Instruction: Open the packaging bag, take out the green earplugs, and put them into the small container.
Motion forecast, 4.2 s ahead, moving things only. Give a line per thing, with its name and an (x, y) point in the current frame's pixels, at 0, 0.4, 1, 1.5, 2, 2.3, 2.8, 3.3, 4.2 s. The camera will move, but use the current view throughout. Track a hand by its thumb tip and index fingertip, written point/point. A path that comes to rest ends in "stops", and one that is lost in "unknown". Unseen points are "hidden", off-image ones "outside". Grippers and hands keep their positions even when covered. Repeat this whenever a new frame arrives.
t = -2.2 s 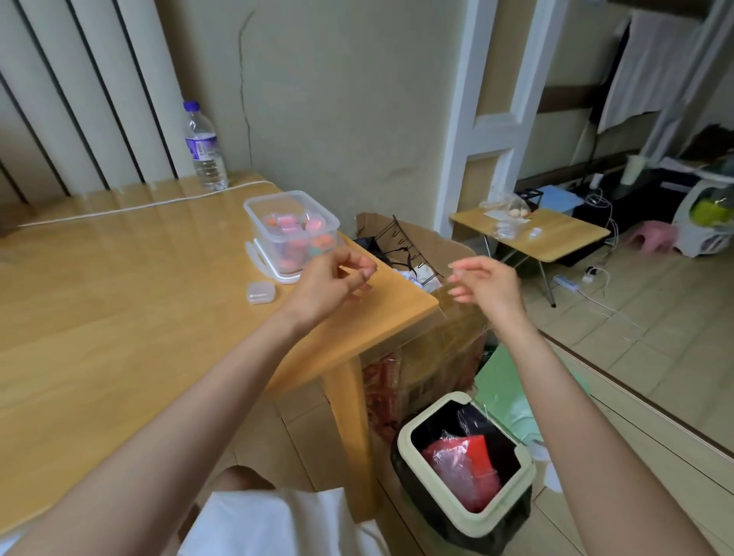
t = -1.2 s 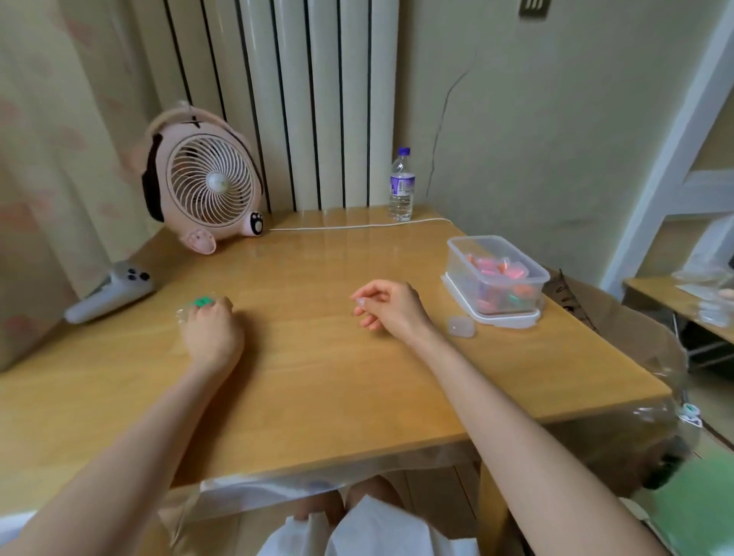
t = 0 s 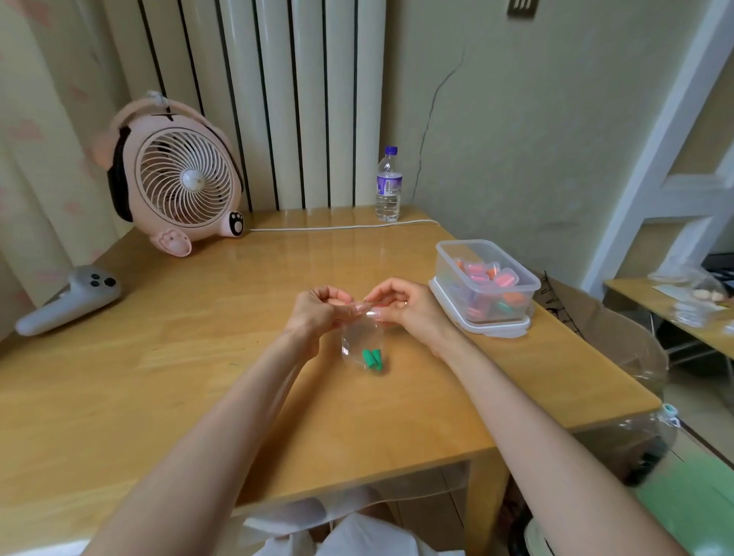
small clear zip bag: (364, 340) (370, 339) (381, 342) (370, 310) (363, 314) (368, 313) (360, 314) (357, 314) (356, 319)
green foam earplug: (368, 359) (375, 358) (392, 368) (390, 320) (381, 303) (382, 301) (378, 295) (366, 293) (352, 336)
green foam earplug: (377, 360) (383, 359) (401, 365) (398, 317) (387, 301) (390, 303) (387, 294) (376, 294) (362, 335)
left hand: (362, 312)/(351, 303) (369, 311)/(362, 309) (369, 308)/(367, 312) (344, 295)/(342, 306) (340, 312)/(342, 329) (350, 318)/(348, 336) (336, 275)/(351, 296) (354, 285)/(362, 289) (363, 299)/(355, 289)
right hand: (368, 317)/(369, 303) (376, 316)/(384, 309) (376, 309)/(389, 311) (400, 309)/(382, 296) (395, 307)/(394, 299) (395, 299)/(395, 291) (396, 286)/(390, 280) (383, 283)/(378, 278) (376, 291)/(376, 288)

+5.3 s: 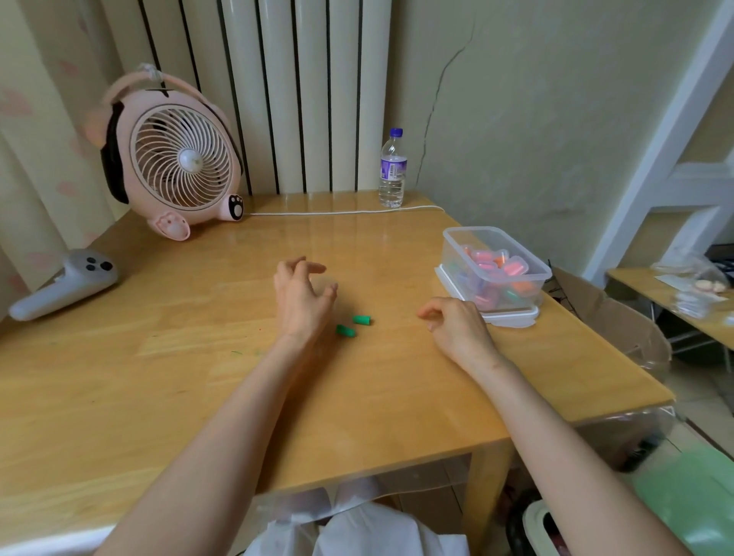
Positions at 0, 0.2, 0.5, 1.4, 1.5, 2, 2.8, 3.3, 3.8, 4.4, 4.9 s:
green foam earplug: (345, 331) (345, 331) (345, 331) (343, 330) (343, 330) (360, 312) (372, 289) (375, 293) (373, 301) (375, 295) (367, 296)
green foam earplug: (362, 320) (362, 320) (362, 320) (359, 319) (361, 322) (373, 310) hidden hidden (389, 299) (379, 308) (370, 299)
small clear earplug case: hidden hidden (417, 323) (330, 278) (331, 280) (335, 280) (361, 281) (371, 293) stops
left hand: (331, 283)/(321, 269) (344, 288)/(348, 280) (349, 296)/(358, 286) (351, 289)/(328, 272) (354, 290)/(328, 273) (356, 296)/(333, 276) (371, 295)/(356, 270) (376, 310)/(365, 289) (374, 317)/(367, 294) (375, 317)/(369, 292) (381, 312)/(377, 288)
right hand: (438, 322)/(419, 312) (403, 332)/(392, 306) (402, 329)/(406, 314) (333, 334)/(339, 321) (338, 340)/(342, 323) (356, 318)/(362, 309) (369, 296)/(375, 289) (376, 296)/(380, 290) (367, 312)/(374, 301) (381, 300)/(381, 279) (373, 296)/(379, 283)

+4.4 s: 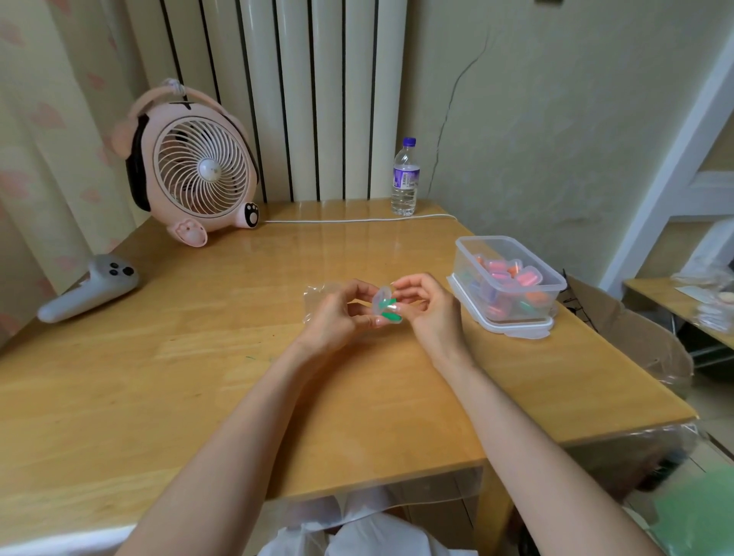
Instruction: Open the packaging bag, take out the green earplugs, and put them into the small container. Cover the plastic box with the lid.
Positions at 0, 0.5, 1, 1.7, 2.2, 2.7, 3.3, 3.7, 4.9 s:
small clear zip bag: (315, 300) (315, 300) (365, 306) (449, 316) (622, 336) (729, 521) hidden hidden hidden
green foam earplug: (388, 304) (379, 304) (461, 271) hidden hidden hidden hidden hidden hidden
green foam earplug: (391, 316) (382, 308) (465, 276) hidden hidden hidden hidden hidden hidden
small clear earplug case: (384, 304) (382, 304) (466, 268) hidden hidden hidden hidden hidden hidden
clear plastic storage box: (508, 280) (508, 280) (508, 280) (508, 280) (508, 280) (508, 280) (508, 280) (508, 280) (432, 265)
clear white-rimmed box lid: (502, 318) (502, 318) (502, 318) (502, 318) (502, 318) (502, 318) (502, 318) (502, 318) (517, 288)
left hand: (387, 326)/(381, 301) (393, 320)/(389, 296) (353, 311)/(333, 292) (427, 285)/(429, 296) (542, 315)/(545, 315) (708, 381)/(728, 387) (671, 363)/(686, 367) (592, 311)/(597, 309) (431, 280)/(422, 270)
right hand: (393, 308)/(394, 288) (385, 305)/(391, 291) (469, 270)/(469, 251) (444, 309)/(437, 272) (623, 325)/(612, 316) outside/(722, 517) (708, 495)/(694, 486) (670, 322)/(653, 313) (541, 290)/(544, 287)

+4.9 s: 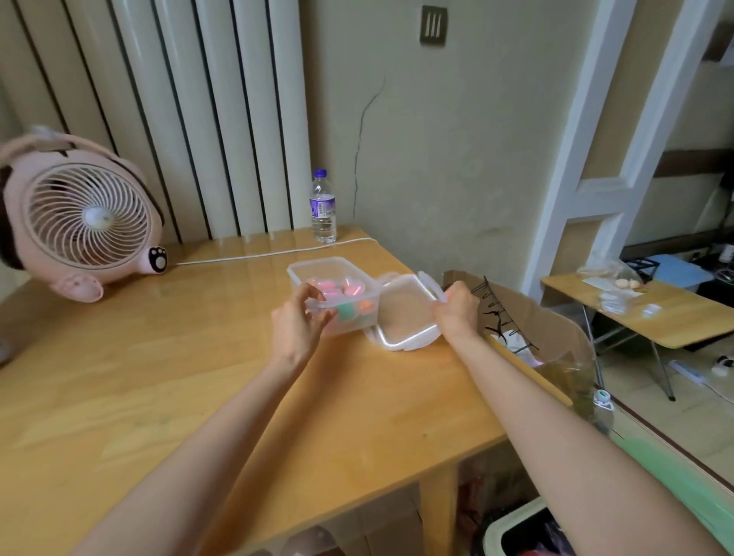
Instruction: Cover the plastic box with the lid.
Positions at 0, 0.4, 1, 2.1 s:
clear plastic storage box: (335, 295) (327, 315) (328, 321) (329, 327)
clear white-rimmed box lid: (406, 311) (324, 269) (328, 293) (319, 303)
left hand: (334, 310)/(324, 302) (325, 325)/(309, 302) (286, 278)/(283, 287) (308, 303)/(284, 321)
right hand: (443, 305)/(446, 301) (360, 287)/(349, 275) (338, 323)/(316, 309) (358, 294)/(386, 286)

